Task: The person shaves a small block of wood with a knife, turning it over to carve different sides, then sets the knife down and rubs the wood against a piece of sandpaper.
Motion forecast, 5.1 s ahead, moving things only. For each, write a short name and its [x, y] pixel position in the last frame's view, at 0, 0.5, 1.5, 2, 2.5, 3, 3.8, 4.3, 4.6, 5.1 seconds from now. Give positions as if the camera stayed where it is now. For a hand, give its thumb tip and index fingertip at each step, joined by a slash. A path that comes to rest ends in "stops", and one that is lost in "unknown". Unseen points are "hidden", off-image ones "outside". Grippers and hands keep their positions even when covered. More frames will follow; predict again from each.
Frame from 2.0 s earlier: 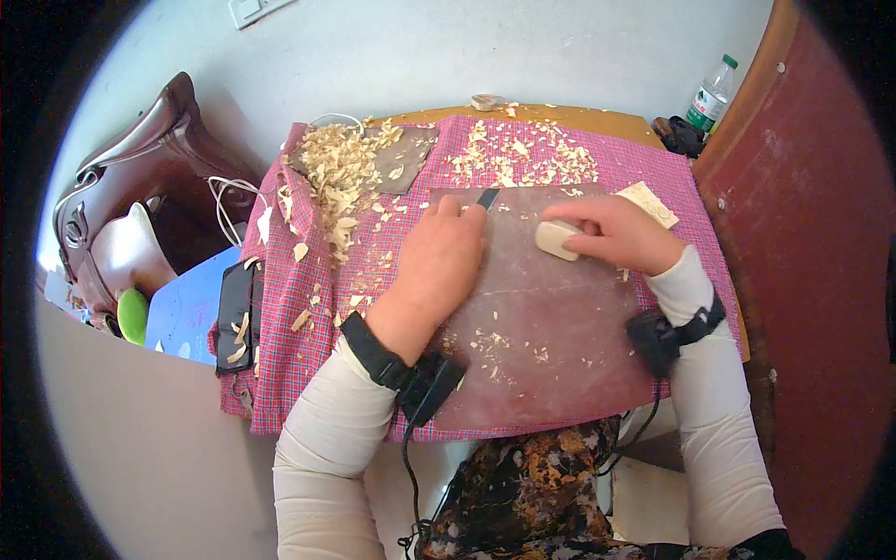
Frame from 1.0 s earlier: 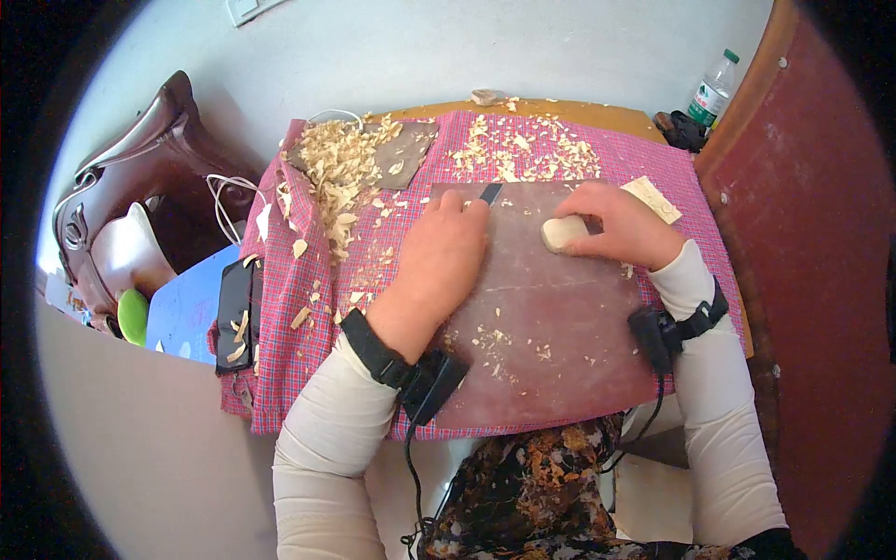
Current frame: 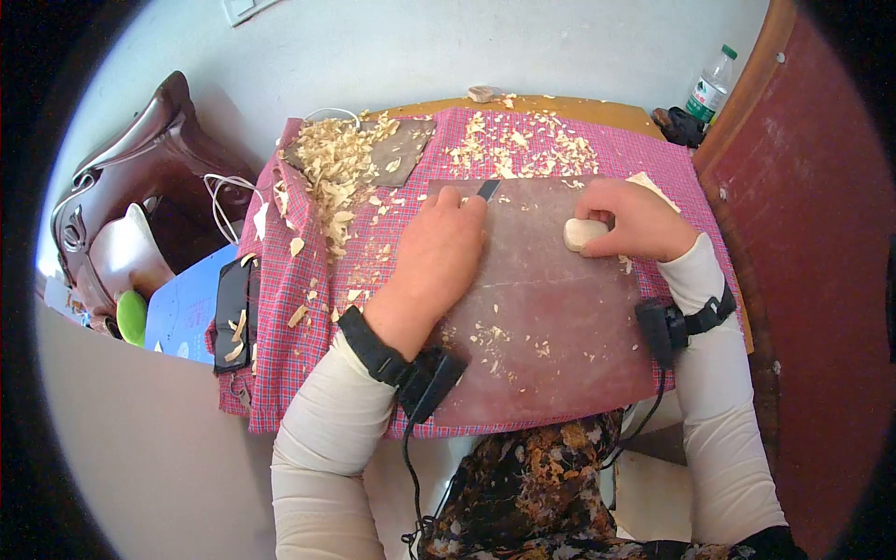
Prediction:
small rounded wood block: [584, 235] [561, 238] [560, 222] [559, 220] [560, 224] [568, 213] [570, 209] [563, 224] [564, 223] [576, 206]
right hand: [583, 249]/[586, 228] [565, 247]/[574, 226] [559, 230]/[556, 207] [563, 222]/[560, 202] [569, 231]/[560, 203] [575, 224]/[570, 196] [577, 222]/[575, 199] [575, 234]/[569, 209] [572, 232]/[569, 210] [578, 218]/[577, 196]

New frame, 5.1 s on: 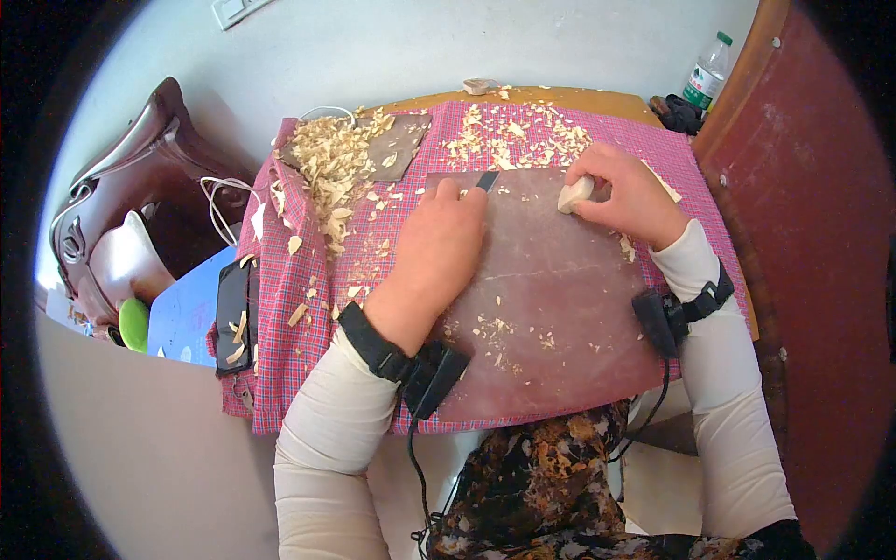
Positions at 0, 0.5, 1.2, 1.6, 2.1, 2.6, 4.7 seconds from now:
small rounded wood block: [575, 195] [564, 201] [551, 202] [562, 200] [557, 206] [567, 194] [560, 200]
right hand: [578, 206]/[576, 185] [577, 211]/[565, 186] [560, 218]/[537, 179] [565, 204]/[555, 175] [560, 206]/[551, 182] [566, 198]/[561, 168] [566, 209]/[554, 177]

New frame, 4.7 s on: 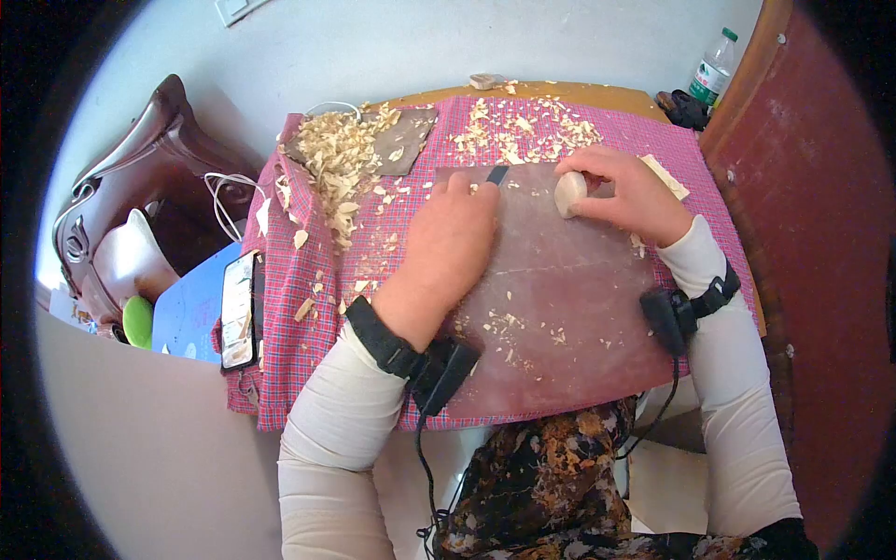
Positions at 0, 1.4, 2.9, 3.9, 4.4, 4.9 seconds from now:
small rounded wood block: [570, 193] [584, 189] [579, 213] [563, 201] [562, 209] [560, 208]
right hand: [576, 203]/[563, 171] [588, 201]/[576, 168] [588, 223]/[578, 203] [573, 206]/[565, 190] [568, 205]/[565, 185] [567, 218]/[557, 191]

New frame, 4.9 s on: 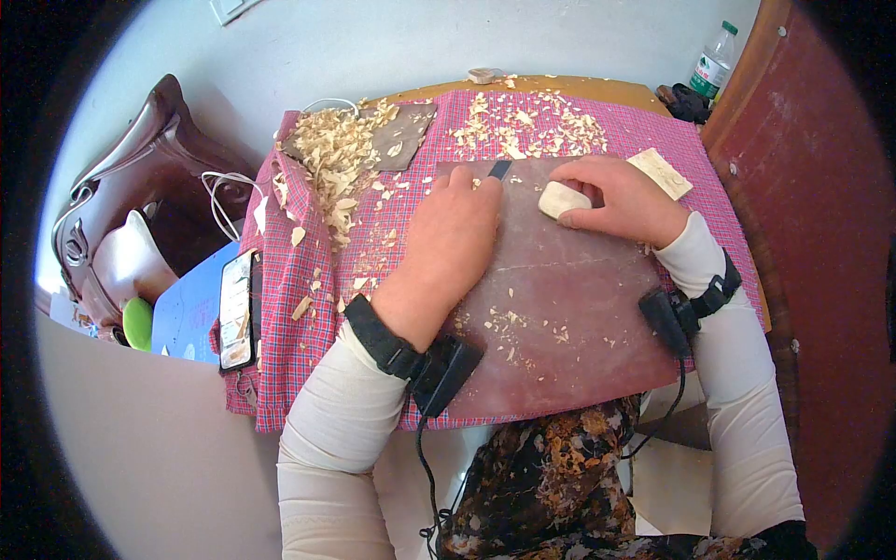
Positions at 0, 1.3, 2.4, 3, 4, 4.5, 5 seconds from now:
small rounded wood block: [563, 202] [575, 208] [578, 221] [586, 208] [578, 202] [577, 204] [572, 194]
right hand: [569, 212]/[559, 184] [577, 222]/[574, 191] [580, 237]/[571, 205] [585, 216]/[580, 191] [578, 214]/[577, 188] [576, 211]/[574, 186] [580, 181]/[569, 169]

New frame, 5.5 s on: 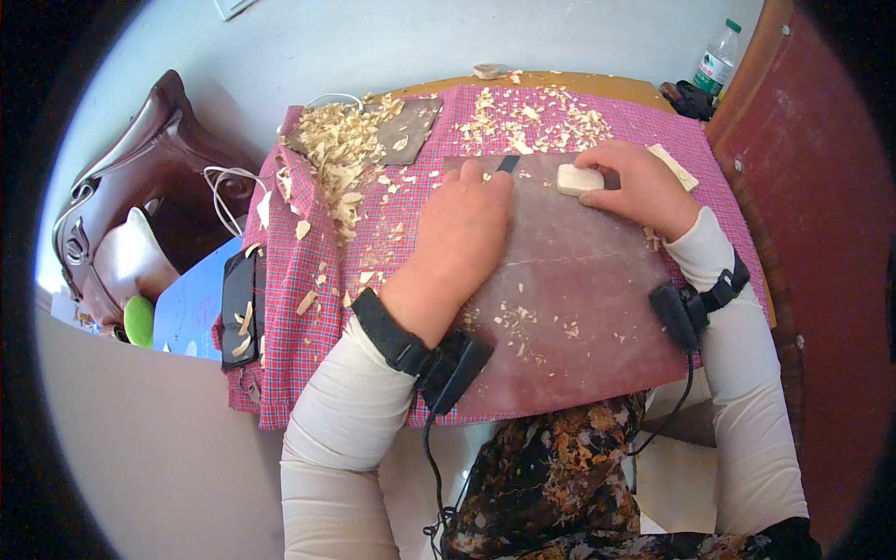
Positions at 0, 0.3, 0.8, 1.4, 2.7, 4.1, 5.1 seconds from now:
small rounded wood block: [580, 179] [589, 191] [579, 201] [579, 201] [580, 180] [556, 213] [559, 224]
left hand: [500, 212]/[494, 191] [500, 212]/[493, 190] [500, 212]/[492, 192] [500, 213]/[494, 192] [497, 214]/[491, 196] [542, 223]/[555, 200] [547, 238]/[559, 212]
right hand: [589, 192]/[586, 168] [601, 205]/[591, 177] [595, 212]/[581, 184] [590, 215]/[583, 188] [595, 179]/[587, 165] [593, 215]/[589, 195] [590, 217]/[587, 194]

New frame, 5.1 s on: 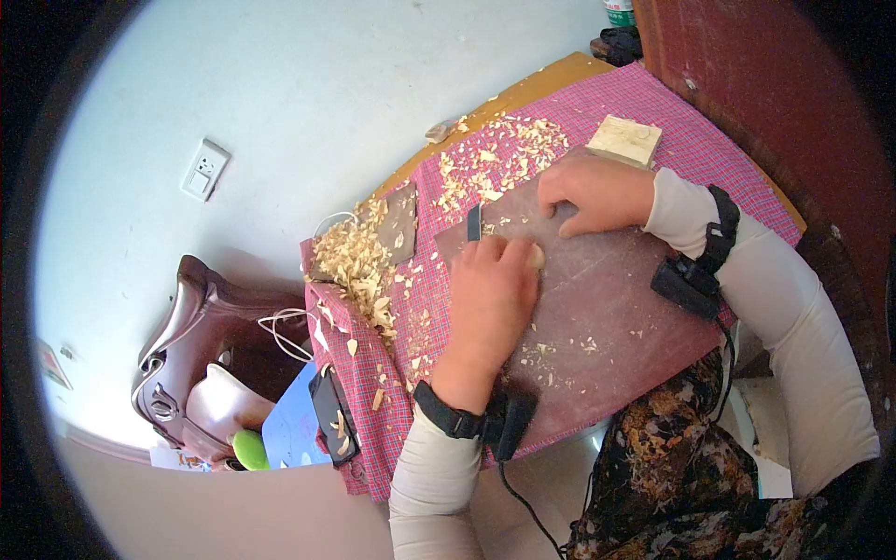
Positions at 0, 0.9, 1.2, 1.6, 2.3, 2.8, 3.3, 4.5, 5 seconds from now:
small rounded wood block: [538, 258] [517, 238] [520, 240] [534, 241] [546, 223] [547, 219] [548, 216] [549, 221] [563, 218]
left hand: [533, 274]/[531, 247] [517, 246]/[505, 223] [515, 242]/[497, 217] [481, 250]/[470, 246] [485, 268]/[460, 263] stops
right hand: [570, 230]/[557, 211] [555, 224]/[537, 203] [538, 238]/[514, 217] [551, 237]/[540, 220] [552, 228]/[550, 211] [549, 221]/[557, 206] [552, 219]/[556, 203] [559, 223]/[557, 207] [568, 219]/[564, 204]

